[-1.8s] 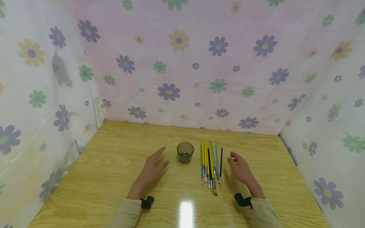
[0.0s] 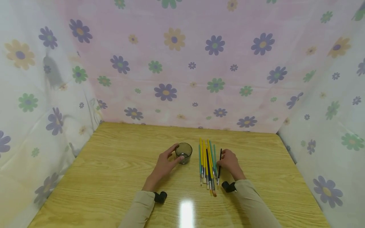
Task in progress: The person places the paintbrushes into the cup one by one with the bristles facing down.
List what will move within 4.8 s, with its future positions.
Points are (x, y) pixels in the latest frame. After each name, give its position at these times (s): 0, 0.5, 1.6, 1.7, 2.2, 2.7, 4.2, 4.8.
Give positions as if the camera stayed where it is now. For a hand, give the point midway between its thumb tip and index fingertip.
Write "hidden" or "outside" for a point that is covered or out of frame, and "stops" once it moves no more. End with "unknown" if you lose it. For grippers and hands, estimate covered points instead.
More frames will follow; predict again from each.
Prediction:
thin black paintbrush: (220, 167) (220, 167) (223, 167) (224, 166) (224, 165) (221, 162) (206, 144) (204, 134)
right hand: (216, 158) (217, 159) (218, 163) (219, 162) (220, 160) (217, 156) (203, 140) (200, 133)

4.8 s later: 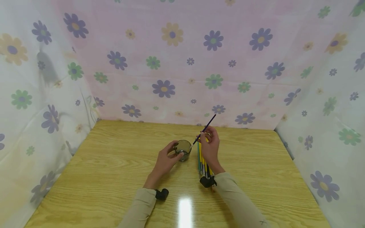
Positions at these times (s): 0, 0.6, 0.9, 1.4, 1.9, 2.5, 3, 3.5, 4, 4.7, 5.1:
thin black paintbrush: (203, 131) (198, 134) (195, 136) (191, 140) stops
right hand: (198, 130) (194, 133) (193, 134) (189, 136) (191, 138) (207, 142) (216, 146) (214, 149) (212, 152) (213, 155) (214, 158)

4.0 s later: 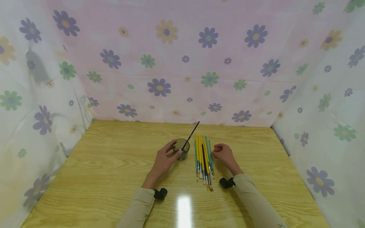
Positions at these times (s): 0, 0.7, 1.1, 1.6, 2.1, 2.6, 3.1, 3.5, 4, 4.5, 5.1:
teal paintbrush: (212, 158) (214, 158) (215, 158) (215, 159) (216, 159) (217, 159) (219, 157) (217, 157) (212, 155) (209, 150) (206, 140)
right hand: (209, 150) (210, 153) (211, 157) (211, 157) (211, 159) (212, 157) (215, 155) (213, 154) (208, 154) (203, 149) (200, 140)

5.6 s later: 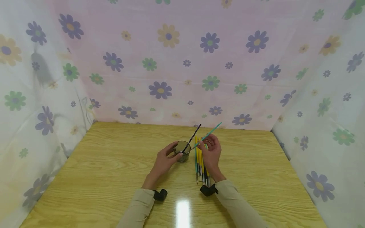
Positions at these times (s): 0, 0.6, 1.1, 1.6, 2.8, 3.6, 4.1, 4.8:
teal paintbrush: (204, 139) (198, 139) (194, 141) stops
right hand: (199, 138) (193, 139) (190, 141) (189, 142) (201, 147) (205, 154) (207, 156) (208, 157)

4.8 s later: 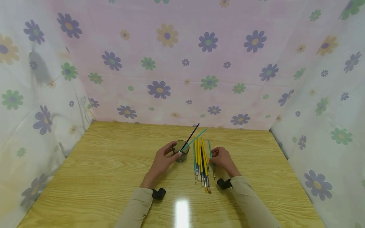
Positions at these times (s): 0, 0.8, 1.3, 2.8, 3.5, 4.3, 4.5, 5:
teal paintbrush: (212, 158) (215, 157) (216, 156) (213, 143) (209, 141) (203, 140) (201, 140) (195, 140)
right hand: (207, 156) (211, 155) (213, 153) (208, 143) (204, 140) (198, 139) (195, 140) (190, 141)

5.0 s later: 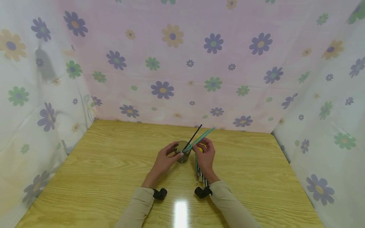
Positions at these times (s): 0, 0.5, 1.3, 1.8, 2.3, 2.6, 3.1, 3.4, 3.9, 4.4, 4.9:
yellow paintbrush: (207, 156) (207, 156) (207, 156) (207, 156) (207, 156) (209, 157) (209, 157) (210, 157) (210, 158) (212, 157) (215, 157)
right hand: (193, 142) (191, 142) (197, 143) (208, 150) (207, 155) (206, 155) (206, 156) (206, 157) (206, 156) (208, 155) (211, 154)

